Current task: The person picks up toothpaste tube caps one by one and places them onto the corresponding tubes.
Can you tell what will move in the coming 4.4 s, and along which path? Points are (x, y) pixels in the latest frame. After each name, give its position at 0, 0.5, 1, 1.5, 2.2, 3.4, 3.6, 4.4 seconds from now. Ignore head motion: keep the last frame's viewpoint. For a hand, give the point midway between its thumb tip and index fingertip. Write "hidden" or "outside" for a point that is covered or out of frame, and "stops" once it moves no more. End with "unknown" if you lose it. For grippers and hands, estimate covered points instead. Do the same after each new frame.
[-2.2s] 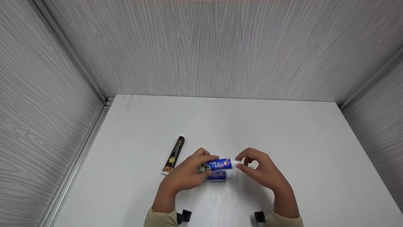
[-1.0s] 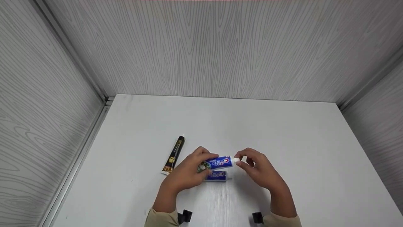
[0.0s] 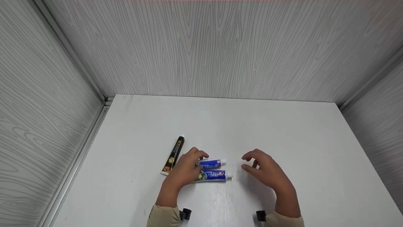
black and gold toothpaste tube: (174, 155) (174, 155) (174, 155) (175, 152) (174, 153) (191, 150) (198, 154) (213, 164)
small white toothpaste cap: (224, 162) (222, 157) (221, 150) stops
wide white toothpaste cap: hidden hidden (250, 167) (250, 167) (250, 171) (246, 159) (245, 158) (242, 162)
left hand: (203, 159) (201, 156) (187, 146) (178, 144) (175, 148) (194, 144) (201, 149) (214, 158)
right hand: (239, 160) (241, 160) (246, 164) (246, 165) (246, 170) (241, 157) (239, 156) (238, 160)

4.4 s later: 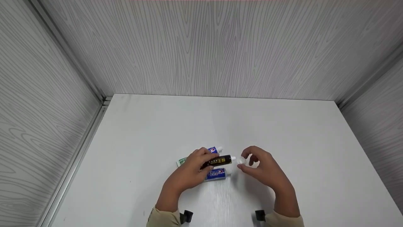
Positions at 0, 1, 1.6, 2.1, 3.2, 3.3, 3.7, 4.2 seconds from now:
right hand: (238, 159) (232, 160) (230, 161) (233, 158) (235, 158) (235, 156) (233, 162) (233, 162)

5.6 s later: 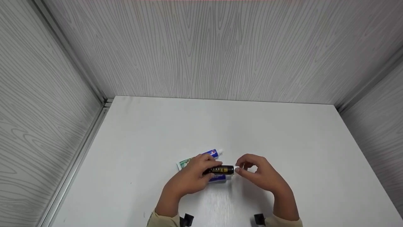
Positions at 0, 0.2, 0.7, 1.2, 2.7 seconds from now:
black and gold toothpaste tube: (214, 170) (214, 170) (214, 170) (214, 169) (187, 155)
wide white toothpaste cap: (237, 170) (237, 169) (237, 169) (236, 167) (207, 149)
left hand: (215, 166) (215, 166) (215, 166) (214, 165) (189, 151)

